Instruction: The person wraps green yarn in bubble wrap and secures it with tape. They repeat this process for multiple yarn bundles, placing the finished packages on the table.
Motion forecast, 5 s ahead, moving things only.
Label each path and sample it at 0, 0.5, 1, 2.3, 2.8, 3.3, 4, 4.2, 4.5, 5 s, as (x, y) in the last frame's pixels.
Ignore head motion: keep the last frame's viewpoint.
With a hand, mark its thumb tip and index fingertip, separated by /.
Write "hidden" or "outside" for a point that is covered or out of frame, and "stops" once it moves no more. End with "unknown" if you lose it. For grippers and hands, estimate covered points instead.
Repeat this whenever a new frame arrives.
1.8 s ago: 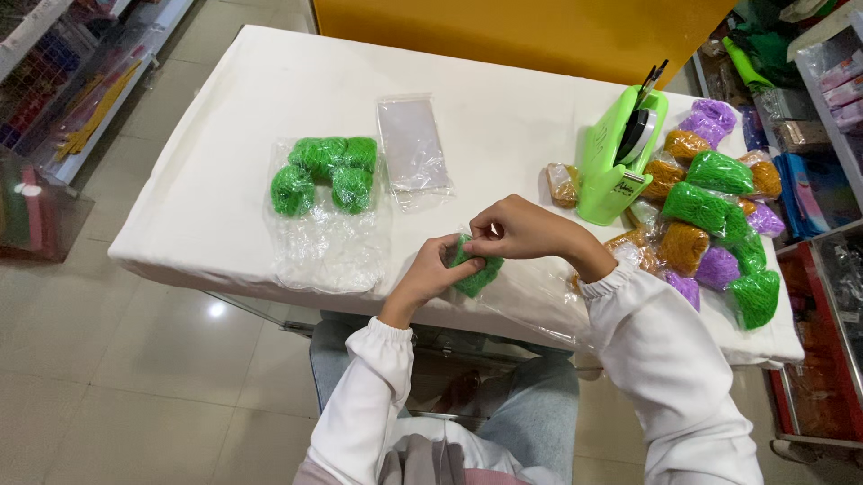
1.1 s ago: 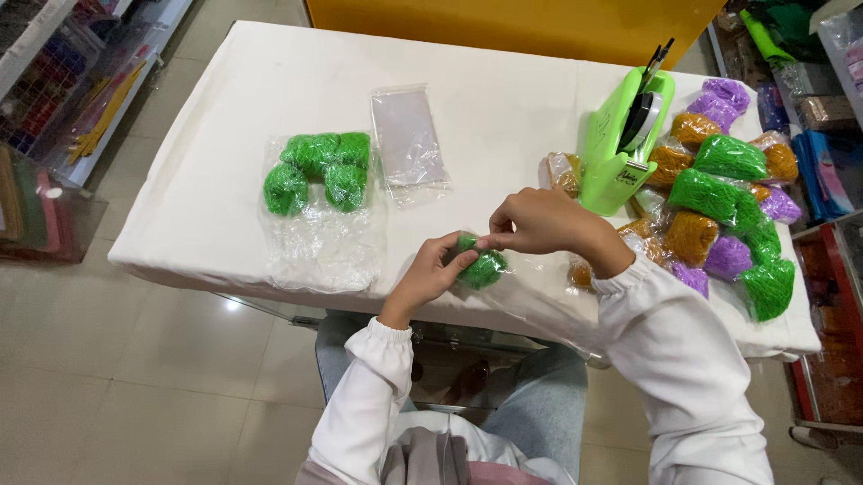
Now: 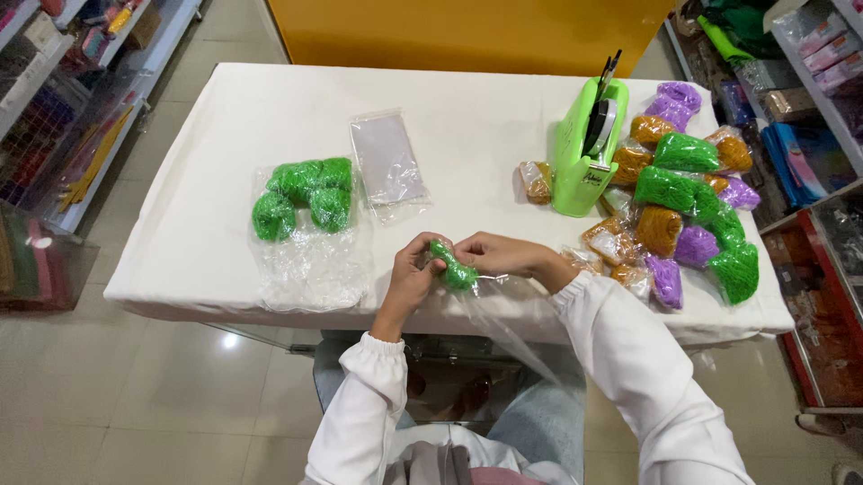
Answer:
green yarn bundle in clear bag: (454, 268) (471, 226) (508, 235) (503, 249) (489, 242) (493, 227) (489, 208) stops
left hand: (446, 264)/(449, 245) (481, 207)/(480, 191) (517, 198)/(533, 173) (516, 233)/(538, 214) (516, 223)/(539, 210) (518, 203)/(541, 191) (470, 272)/(463, 271) (472, 266)/(467, 272) (471, 264)/(465, 267) (480, 288)/(477, 265)
right hand: (444, 252)/(457, 274) (541, 204)/(527, 206) (497, 291)/(475, 267) (477, 395)/(445, 373) (470, 322)/(446, 288) (470, 316)/(449, 299) (480, 242)/(467, 239) (508, 242)/(528, 201) (483, 285)/(476, 260) (491, 280)/(482, 270)

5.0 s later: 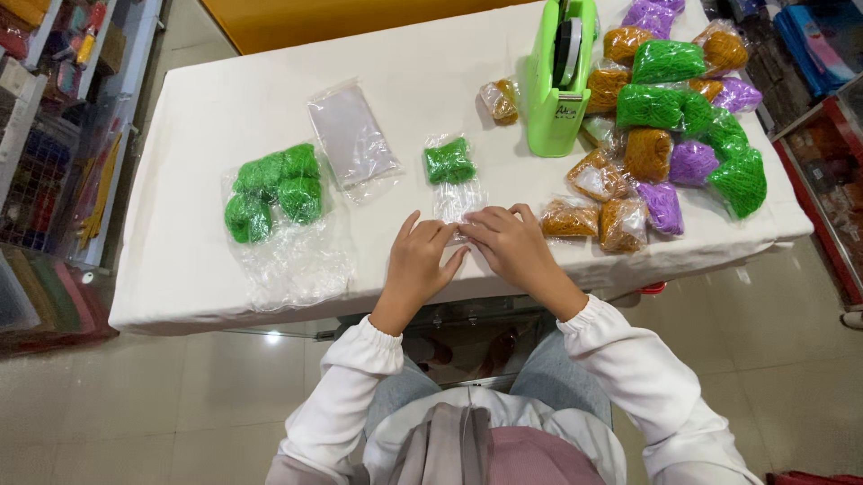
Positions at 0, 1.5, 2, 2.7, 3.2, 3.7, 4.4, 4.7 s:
green yarn bundle in clear bag: (449, 164) (460, 192) (461, 213) (464, 213) (463, 231) (466, 226) (480, 212) (474, 207)
left hand: (464, 250)/(456, 227) (464, 275)/(457, 255) (451, 260)/(444, 266) (438, 249)/(433, 248) (452, 259)/(442, 248) (484, 287)/(479, 255) (457, 259)/(470, 244) (452, 262)/(468, 248)
right hand: (472, 240)/(462, 231) (477, 271)/(473, 254) (483, 257)/(484, 263) (471, 273)/(463, 263) (480, 259)/(487, 254) (490, 258)/(484, 250) (475, 257)/(478, 255) (467, 232)/(466, 227)

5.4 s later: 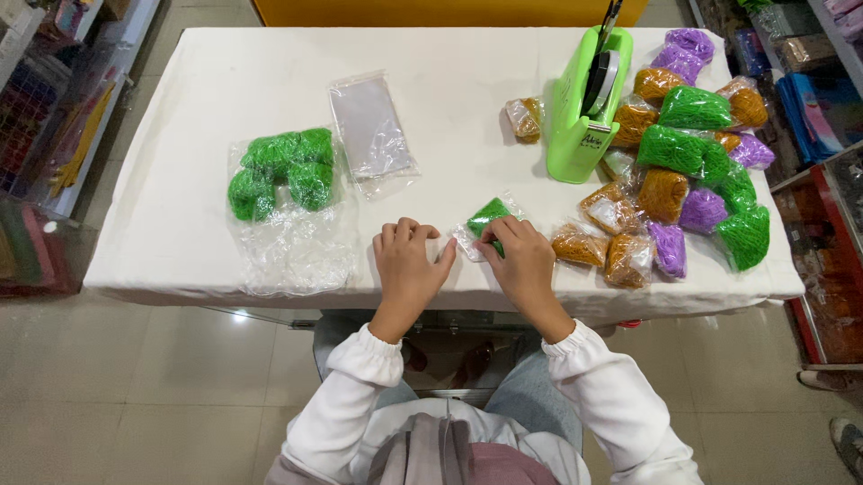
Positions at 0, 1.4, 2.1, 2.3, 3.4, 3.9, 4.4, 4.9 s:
green yarn bundle in clear bag: (491, 224) (495, 221) (495, 259) (494, 253) (467, 226) (456, 207) stops
left hand: (452, 243)/(435, 243) (466, 264)/(482, 250) (485, 283)/(487, 276) (488, 272)/(481, 271) (468, 233)/(450, 210) (455, 212)/(440, 197) (466, 212)/(444, 193) (464, 215)/(442, 196)
right hand: (477, 245)/(487, 243) (485, 274)/(488, 247) (499, 281)/(499, 280) (493, 267)/(499, 267) (529, 210)/(528, 188) (623, 90)/(610, 111) (604, 97)/(597, 112) (591, 146)/(584, 158)

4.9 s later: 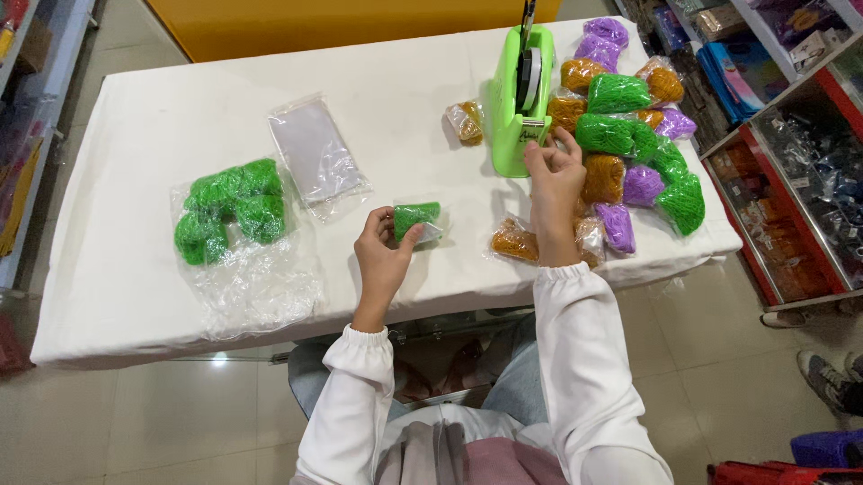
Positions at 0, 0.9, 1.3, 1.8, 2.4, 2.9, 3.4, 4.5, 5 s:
green yarn bundle in clear bag: (417, 222) (424, 232) (421, 234) (426, 233) (420, 224) (443, 218) (670, 125) (563, 153) (563, 153)
wrapped orange yarn bundle: (514, 242) (514, 242) (514, 242) (514, 242) (514, 242) (514, 242) (514, 242) (514, 242) (546, 222)
wrapped purple yarn bundle: (616, 226) (616, 226) (616, 226) (616, 226) (616, 226) (616, 226) (616, 226) (616, 226) (605, 211)
wrapped green yarn bundle: (681, 203) (681, 203) (681, 203) (681, 203) (681, 203) (681, 203) (681, 203) (681, 203) (661, 189)
left hand: (423, 228)/(399, 213) (431, 238)/(412, 221) (432, 244)/(418, 226) (436, 244)/(425, 221) (412, 229)/(383, 202) (369, 224)/(397, 210) (427, 245)/(428, 226) (498, 288)/(487, 222) (556, 239)/(551, 189)
right hand: (531, 146)/(527, 158) (444, 241)/(453, 254) (436, 251)/(450, 253) (447, 248)/(456, 242) (428, 213)/(420, 179) (451, 227)/(456, 193) (697, 127)/(702, 124) (655, 232)/(725, 186) (605, 207)/(636, 178)

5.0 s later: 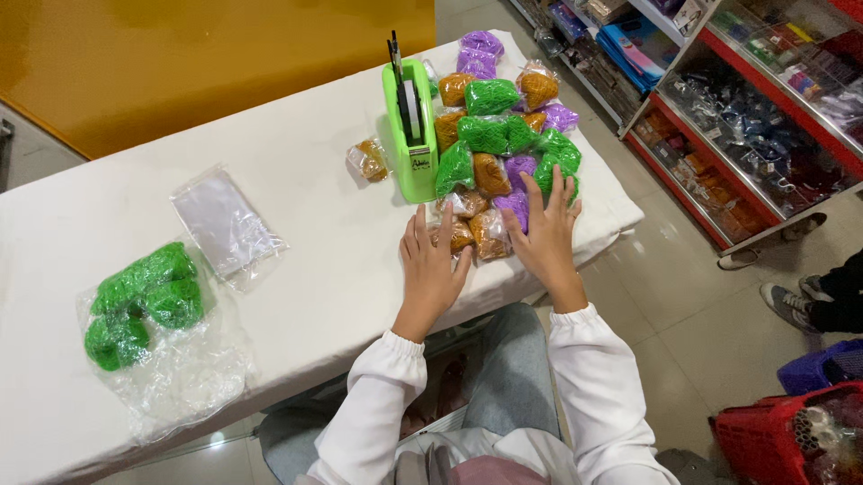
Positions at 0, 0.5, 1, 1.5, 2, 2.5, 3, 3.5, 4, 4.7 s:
empty clear plastic bag: hidden hidden hidden hidden (255, 255) (349, 393) (353, 231) (304, 215) (274, 235) (297, 222)
flat pack of clear bags: (227, 226) (227, 226) (227, 226) (203, 212) (218, 206) (194, 213) stops
wrapped purple yarn bundle: (512, 210) (531, 210) stops
left hand: (468, 249)/(448, 204) (324, 331)/(327, 315) (196, 441)/(194, 426) (262, 243)/(261, 227) (266, 234)/(270, 227) (246, 223)/(251, 219) (270, 208)/(299, 198) (283, 207)/(289, 195) (271, 202)/(273, 209) (251, 206)/(247, 209)
right hand: (502, 209)/(523, 176) (476, 234)/(470, 221) (270, 263)/(251, 254) (284, 241)/(278, 244) (274, 278)/(266, 283) (389, 278)/(384, 290) (309, 187)/(307, 184) (267, 177)/(256, 163) (269, 223)/(264, 209) (310, 181)/(310, 184)

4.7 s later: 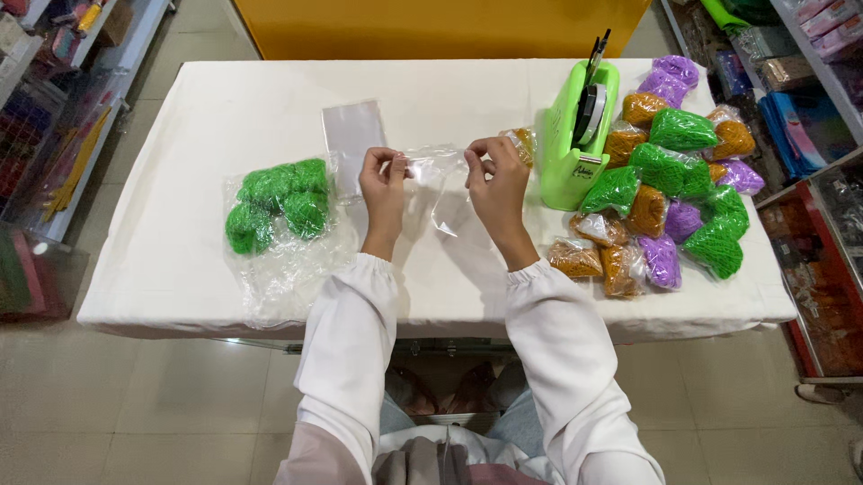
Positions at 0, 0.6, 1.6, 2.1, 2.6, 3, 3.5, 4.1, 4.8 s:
empty clear plastic bag: (438, 185) (460, 149) (455, 152) (455, 150) (418, 164) (428, 163) (448, 145) (438, 152) (151, 238)
left hand: (401, 154)/(397, 155) (400, 161)/(384, 151) (425, 180)/(431, 139) (423, 166)/(447, 142) (407, 158)/(373, 135) (417, 177)/(388, 136) (424, 186)/(409, 135) (405, 185)/(405, 150) (196, 279)/(131, 274)
right hand: (471, 152)/(470, 155) (489, 164)/(485, 145) (474, 164)/(466, 164) (463, 154)/(469, 165) (453, 178)/(433, 179) (467, 167)/(462, 171) (463, 170)/(497, 123) (468, 163)/(457, 137) (286, 288)/(270, 279)

